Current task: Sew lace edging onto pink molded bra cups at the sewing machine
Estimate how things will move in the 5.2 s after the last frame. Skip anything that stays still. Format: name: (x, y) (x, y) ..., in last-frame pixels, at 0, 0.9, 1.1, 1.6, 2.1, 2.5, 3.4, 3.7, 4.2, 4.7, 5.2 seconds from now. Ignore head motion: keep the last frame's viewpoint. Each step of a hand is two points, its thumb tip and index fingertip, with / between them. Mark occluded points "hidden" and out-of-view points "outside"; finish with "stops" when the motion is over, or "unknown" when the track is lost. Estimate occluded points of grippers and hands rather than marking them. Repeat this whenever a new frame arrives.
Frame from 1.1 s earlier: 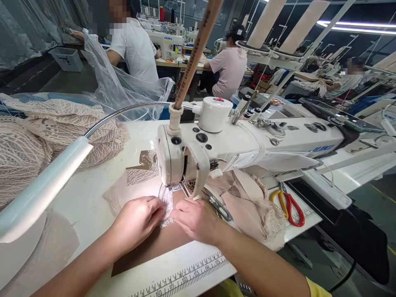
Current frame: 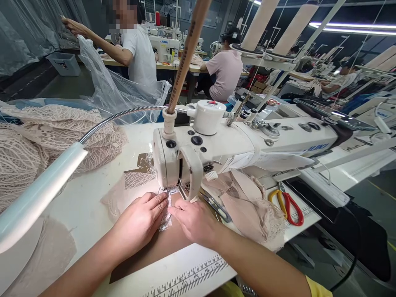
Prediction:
pink bra cup with lace and mesh: (135, 210) (132, 206) (133, 205) (131, 202) (125, 191) (123, 184) (118, 182) stops
pink bra cup with lace and mesh: (26, 256) (26, 256) (26, 256) (26, 256) (26, 256) (26, 256) (95, 288) (155, 243) (151, 240) (148, 239) (155, 232)
left hand: (165, 212)/(170, 206) (163, 211)/(170, 204) (164, 210)/(171, 208) (161, 205)/(168, 201) (149, 193)/(155, 186) (125, 196)/(127, 179) outside/(85, 279) (150, 232)/(161, 211) (167, 221)/(169, 201) (161, 212)/(146, 210) (155, 199)/(155, 202)
right hand: (182, 216)/(174, 216) (181, 204)/(170, 197) (180, 210)/(170, 206) (180, 208)/(167, 198) (177, 207)/(168, 201) (178, 208)/(169, 205) (179, 209)/(170, 207) (177, 229)/(182, 236) (173, 230)/(177, 232) (179, 226)/(182, 236) (175, 216)/(174, 212)

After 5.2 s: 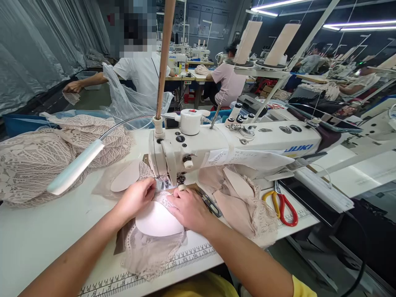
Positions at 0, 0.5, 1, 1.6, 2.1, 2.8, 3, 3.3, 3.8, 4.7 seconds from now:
pink bra cup with lace and mesh: (156, 224) (158, 226) (152, 223) (147, 219) (142, 220) (141, 215) (140, 214) (141, 212) (142, 210) (142, 202)
left hand: (154, 190)/(154, 193) (162, 206)/(165, 195) (158, 201)/(163, 194) (163, 204)/(168, 198) (159, 204)/(165, 197) (158, 200)/(164, 196) (159, 205)/(169, 196) (160, 204)/(168, 196) (161, 201)/(169, 195) (158, 195)/(165, 194)
right hand: (170, 206)/(170, 203) (169, 206)/(170, 201) (169, 202)/(170, 198) (177, 197)/(171, 197) (176, 202)/(172, 204) (177, 197)/(170, 195) (176, 197)/(170, 196) (174, 200)/(167, 195) stops

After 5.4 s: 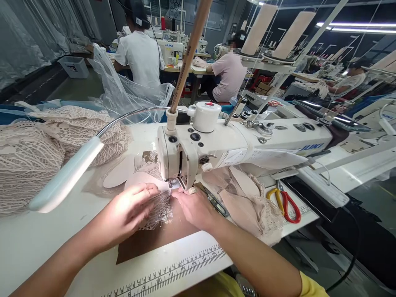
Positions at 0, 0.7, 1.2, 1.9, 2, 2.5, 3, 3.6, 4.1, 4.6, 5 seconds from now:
left hand: (153, 207)/(163, 196) (153, 206)/(143, 218) (149, 225)/(160, 218) (161, 209)/(172, 200) (162, 208)/(172, 199) (163, 208)/(172, 198) (163, 206)/(171, 197) (160, 209)/(170, 199) (158, 212)/(170, 208) (158, 215)/(172, 212) (161, 205)/(171, 197)
right hand: (181, 199)/(173, 200) (180, 202)/(171, 203) (181, 206)/(170, 203) (184, 206)/(173, 202) (183, 204)/(173, 201) (184, 204)/(171, 200) (184, 203)/(175, 200) (187, 205)/(172, 200) (186, 212)/(170, 213) (183, 215)/(170, 216) (184, 216)/(179, 218)

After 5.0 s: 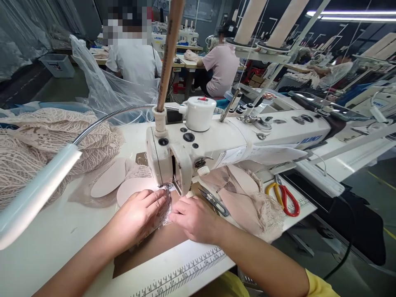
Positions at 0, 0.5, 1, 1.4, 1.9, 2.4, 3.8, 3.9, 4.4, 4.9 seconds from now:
pink bra cup with lace and mesh: (139, 196) (139, 197) (138, 196) (137, 193) (137, 189) (135, 185) (140, 205) (141, 205) (135, 204) (134, 202)
left hand: (158, 210)/(168, 200) (153, 209)/(166, 200) (152, 205)/(166, 200) (153, 206)/(166, 200) (150, 201)/(167, 196) (151, 197)/(161, 195) (159, 215)/(168, 199) (162, 228)/(169, 206) (161, 213)/(166, 216) (162, 209)/(168, 201)
right hand: (182, 219)/(178, 222) (181, 220)/(176, 222) (183, 214)/(174, 215) (183, 210)/(175, 212) (183, 203)/(168, 193) (182, 202)/(167, 195) (180, 204)/(170, 200) (180, 203)/(170, 199) (176, 209)/(173, 213) (173, 213)/(176, 217)

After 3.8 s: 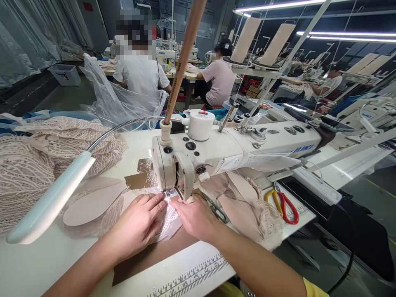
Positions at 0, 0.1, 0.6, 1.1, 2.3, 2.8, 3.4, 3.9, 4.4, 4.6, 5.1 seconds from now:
pink bra cup with lace and mesh: (141, 211) (143, 211) (137, 209) (136, 207) (124, 198) (119, 196) (152, 248) (152, 252) (154, 262) (158, 245) (155, 237)
metal thread snips: (216, 210) (216, 210) (216, 210) (216, 210) (216, 210) (213, 209) (210, 207) (212, 217) (187, 223) (184, 214) (180, 219)
left hand: (160, 221)/(169, 205) (163, 234)/(170, 212) (162, 218)/(167, 222) (163, 215)/(168, 207) (149, 205)/(160, 196) (154, 206)/(155, 191) outside/(179, 289) (155, 219)/(154, 209) (158, 223)/(156, 228) (156, 213)/(156, 206) (156, 230)/(167, 211)
right hand: (180, 210)/(171, 206) (181, 209)/(171, 205) (177, 215)/(173, 219) (173, 219)/(176, 223) (169, 220)/(168, 211) (186, 209)/(182, 204) (216, 209)/(207, 201) (213, 215)/(200, 206) (179, 227)/(181, 225) (180, 215)/(180, 220) (182, 217)/(174, 213)

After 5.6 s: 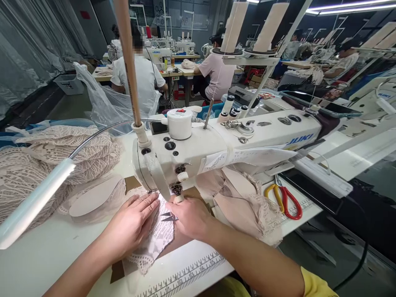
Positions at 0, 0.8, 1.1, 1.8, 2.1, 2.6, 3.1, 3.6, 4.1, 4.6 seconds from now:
pink bra cup with lace and mesh: (144, 227) (138, 221) (137, 218) (136, 211) (137, 210) (143, 252) (144, 270) (143, 273) (147, 276) (143, 264)
metal thread snips: (170, 217) (170, 218) (170, 220) (168, 216) (169, 214) (168, 214) (169, 225) (163, 217) (162, 228) hidden
left hand: (153, 216)/(161, 203) (147, 212)/(160, 204) (148, 211)/(161, 202) (148, 207)/(161, 200) (147, 205)/(155, 198) (145, 249)/(149, 227) (153, 230)/(153, 231) (154, 234)/(149, 245) (156, 235)/(140, 247) (157, 241)/(158, 240)
right hand: (177, 215)/(171, 212) (172, 216)/(168, 210) (175, 217)/(169, 213) (178, 212)/(166, 204) (178, 211)/(167, 204) (164, 215)/(157, 210) (162, 233)/(151, 221) (166, 217)/(156, 211) (159, 234)/(157, 228) (155, 225)/(156, 222)

